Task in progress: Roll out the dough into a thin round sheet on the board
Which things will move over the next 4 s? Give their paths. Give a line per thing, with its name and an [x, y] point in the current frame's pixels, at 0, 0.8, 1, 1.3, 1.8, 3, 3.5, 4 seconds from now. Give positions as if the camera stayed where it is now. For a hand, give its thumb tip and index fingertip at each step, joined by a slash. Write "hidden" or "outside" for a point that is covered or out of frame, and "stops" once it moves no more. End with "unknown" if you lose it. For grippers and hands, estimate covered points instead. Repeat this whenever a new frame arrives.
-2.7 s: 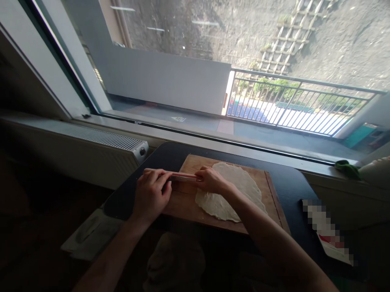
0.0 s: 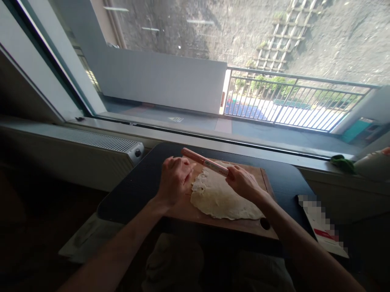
wooden rolling pin with red and white label: [218, 168] [231, 173] [231, 172] [231, 172] [230, 172] [231, 172] [221, 174] [188, 181]
left hand: [192, 171]/[197, 165] [198, 192]/[210, 188] [197, 193]/[209, 188] [193, 193]/[206, 188] [193, 192]/[206, 187] [192, 193]/[204, 185] [184, 176]/[191, 167] [182, 178]/[184, 169]
right hand: [228, 177]/[226, 175] [239, 183]/[239, 181] [239, 183]/[240, 181] [239, 184]/[240, 182] [239, 183]/[240, 182] [239, 183]/[240, 181] [231, 186]/[230, 184] [210, 172]/[211, 173]

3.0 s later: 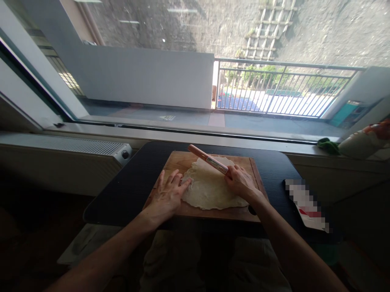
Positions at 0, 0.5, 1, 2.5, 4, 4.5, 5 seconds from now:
wooden rolling pin with red and white label: [218, 165] [208, 168] [175, 179] [175, 177] [174, 174] [168, 181] [178, 184]
left hand: [179, 190]/[192, 180] [167, 174]/[175, 164] [168, 176]/[170, 167] [176, 167]/[174, 160] [177, 165]/[173, 157] [161, 184]/[164, 180] [182, 188]/[177, 177]
right hand: [227, 176]/[227, 173] [218, 179]/[217, 177] [196, 168]/[199, 169] [190, 173]/[193, 167] [191, 166]/[195, 159] [191, 160]/[192, 155] [188, 159]/[186, 160]

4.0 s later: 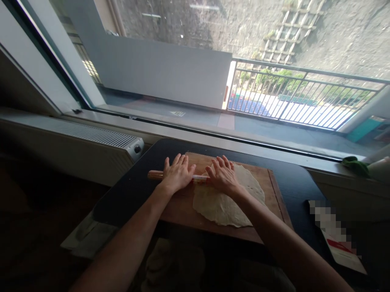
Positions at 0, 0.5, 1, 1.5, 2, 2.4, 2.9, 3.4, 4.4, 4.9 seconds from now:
wooden rolling pin with red and white label: [189, 177] [184, 185] [196, 191] [204, 178] [204, 178] [206, 181] [207, 181] [205, 173] [205, 172] [207, 178]
left hand: [193, 168]/[189, 158] [177, 188]/[179, 184] [200, 197]/[194, 182] [201, 185]/[205, 177] [200, 173]/[197, 165] [201, 173]/[197, 165] [202, 173]/[200, 164] [199, 166]/[197, 160] [199, 164]/[195, 157] [202, 171]/[196, 164]
right hand: [208, 171]/[212, 163] [209, 165]/[210, 159] [206, 163]/[203, 163] [214, 159]/[212, 163] [212, 165]/[212, 160] [211, 167]/[212, 162] [211, 167]/[211, 163] [208, 161]/[209, 158] [206, 157]/[208, 156] [213, 171]/[216, 166]

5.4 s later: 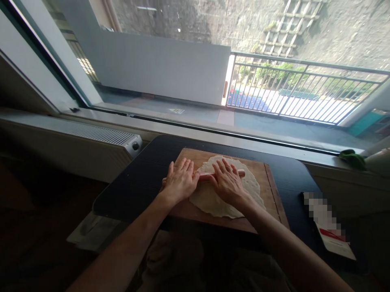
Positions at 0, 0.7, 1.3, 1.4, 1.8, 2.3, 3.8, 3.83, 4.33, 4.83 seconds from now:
wooden rolling pin with red and white label: [204, 177] [206, 186] [207, 184] [208, 192] [208, 190] [207, 195] [239, 183] [239, 185] [237, 187] [236, 192]
left hand: [198, 175]/[194, 165] [200, 189]/[199, 173] [200, 183]/[197, 171] [199, 191]/[199, 175] [199, 189]/[200, 173] [196, 193]/[199, 176] [185, 161]/[185, 156] [186, 160]/[186, 154] [215, 165]/[211, 155] [213, 173]/[213, 162]
right hand: [211, 179]/[214, 168] [214, 196]/[217, 179] [214, 194]/[217, 178] [215, 204]/[216, 184] [215, 200]/[217, 181] [216, 211]/[218, 187] [248, 192]/[244, 186] [250, 193]/[245, 187] [252, 201]/[249, 187] [256, 206]/[251, 193]

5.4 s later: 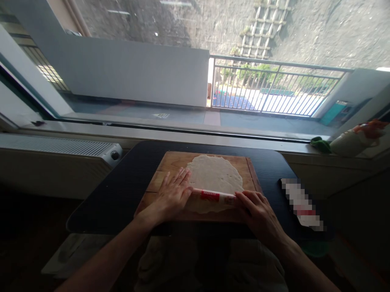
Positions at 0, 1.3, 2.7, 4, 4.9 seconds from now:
wooden rolling pin with red and white label: [213, 195] [197, 201] [206, 185] [203, 188] [169, 180]
left hand: [193, 184]/[194, 170] [188, 174]/[188, 161] [215, 162]/[211, 154] [184, 152]/[187, 151] [170, 180]/[171, 171]
right hand: [241, 206]/[235, 193] [218, 218]/[209, 204] [226, 203]/[222, 193] [226, 204]/[217, 193] [185, 149]/[186, 146]

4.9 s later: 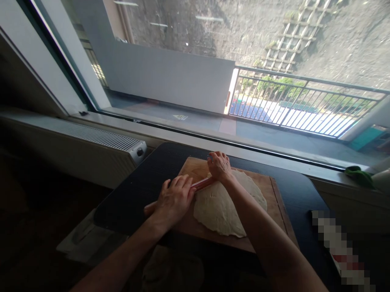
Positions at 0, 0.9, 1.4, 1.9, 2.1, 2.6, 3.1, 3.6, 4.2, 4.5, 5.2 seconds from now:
wooden rolling pin with red and white label: [191, 189] [189, 190] [189, 188] [225, 163] [239, 171] [244, 172] [243, 171] [250, 172] [189, 168] [188, 171] [191, 173]
left hand: [193, 190]/[194, 180] [194, 195]/[195, 180] [195, 195]/[194, 182] [226, 167]/[225, 163] [227, 164]/[225, 168] [227, 164]/[223, 158] [228, 161]/[225, 157] [235, 174]/[233, 169] [187, 174]/[180, 171] [189, 177]/[183, 170] [260, 215]/[270, 205]
right hand: [209, 159]/[209, 156] [200, 161]/[202, 159] [201, 156]/[203, 155] [242, 151]/[241, 159] [259, 163]/[257, 171] [258, 169]/[256, 172] [257, 168]/[254, 173] [270, 177]/[266, 175] [274, 222]/[274, 225] [270, 222]/[271, 224] [273, 223]/[271, 223]

